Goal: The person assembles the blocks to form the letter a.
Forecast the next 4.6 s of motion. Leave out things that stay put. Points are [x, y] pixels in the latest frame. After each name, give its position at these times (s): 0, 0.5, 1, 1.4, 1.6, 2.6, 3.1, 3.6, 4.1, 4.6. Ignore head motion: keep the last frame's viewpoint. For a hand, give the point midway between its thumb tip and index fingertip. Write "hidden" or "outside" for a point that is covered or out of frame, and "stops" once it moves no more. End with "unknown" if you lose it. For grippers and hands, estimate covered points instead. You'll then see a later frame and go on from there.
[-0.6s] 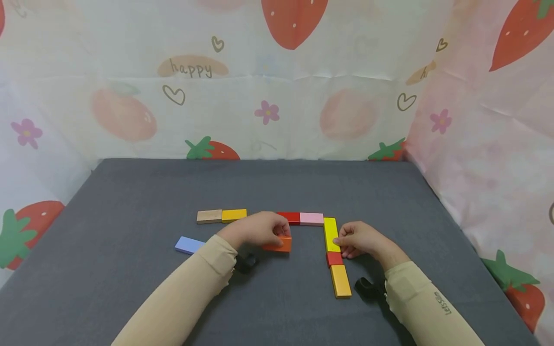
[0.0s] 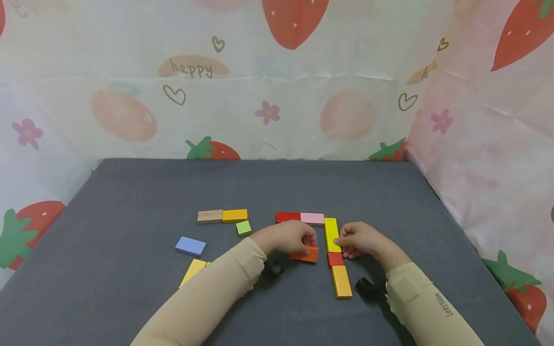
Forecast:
dark orange rectangular block: [304, 255] [313, 253] stops
left hand: [306, 247] [313, 246] [313, 244] [313, 247] [313, 248] [284, 235] [245, 236] [224, 255] [216, 269] [215, 270]

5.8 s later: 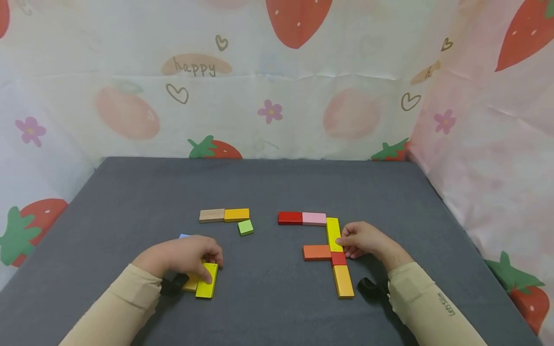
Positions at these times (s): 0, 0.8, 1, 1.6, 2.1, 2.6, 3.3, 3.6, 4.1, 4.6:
bright yellow rectangular block: [207, 281] [231, 256] [244, 245] [273, 240] [282, 243] [285, 248] [289, 251] stops
left hand: [220, 267] [230, 243] [242, 233] [267, 230] [276, 235] [276, 243] [280, 247] stops

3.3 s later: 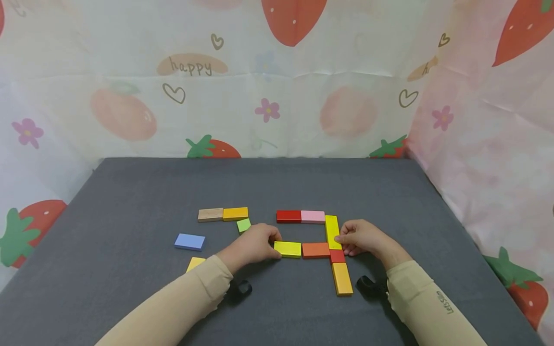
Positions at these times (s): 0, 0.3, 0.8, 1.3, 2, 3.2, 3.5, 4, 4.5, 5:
light amber rectangular block: [195, 263] [195, 263] [195, 263] [195, 263] [195, 263] [195, 263] [194, 274] [195, 276] [201, 273] [220, 263]
left hand: [278, 245] [280, 246] [281, 246] [281, 247] [269, 239] [197, 253] [199, 259] [200, 261] [205, 257] [226, 248]

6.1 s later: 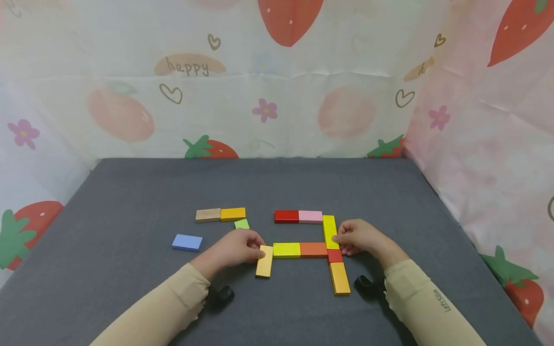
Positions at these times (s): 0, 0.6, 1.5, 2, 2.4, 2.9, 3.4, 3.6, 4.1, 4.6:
left hand: [263, 247] [264, 249] [264, 249] [260, 247] [235, 235] [201, 227] [186, 235] [186, 237] stops

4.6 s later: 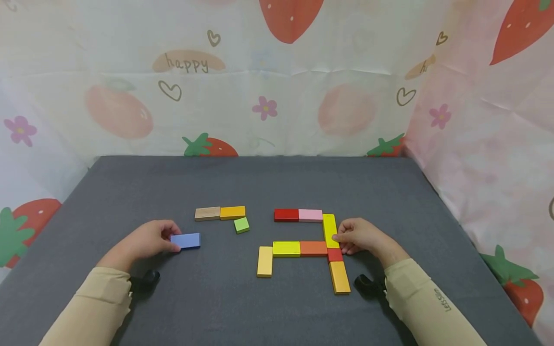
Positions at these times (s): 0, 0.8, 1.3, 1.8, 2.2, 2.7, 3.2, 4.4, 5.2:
blue rectangular block: [185, 241] [210, 240] [238, 254] [260, 281] [266, 289] [273, 292] stops
left hand: [184, 239] [207, 236] [230, 247] [251, 269] [257, 277] [262, 275] stops

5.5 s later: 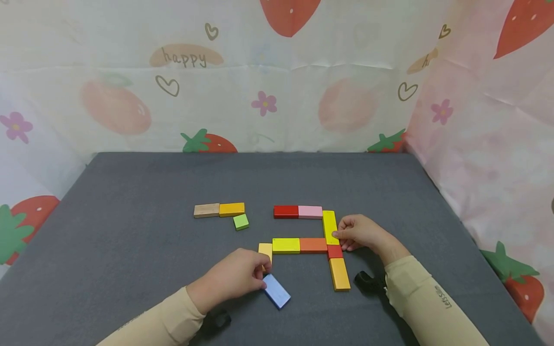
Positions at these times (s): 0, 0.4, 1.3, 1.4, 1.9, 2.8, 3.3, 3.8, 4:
natural wood rectangular block: [207, 210] [207, 210] [207, 210] [207, 210] [208, 210] [206, 211] [235, 218] [285, 260] [295, 270]
left hand: [265, 273] [256, 258] [213, 205] [212, 203] [210, 206] [206, 211] [231, 218] [276, 253] [287, 263]

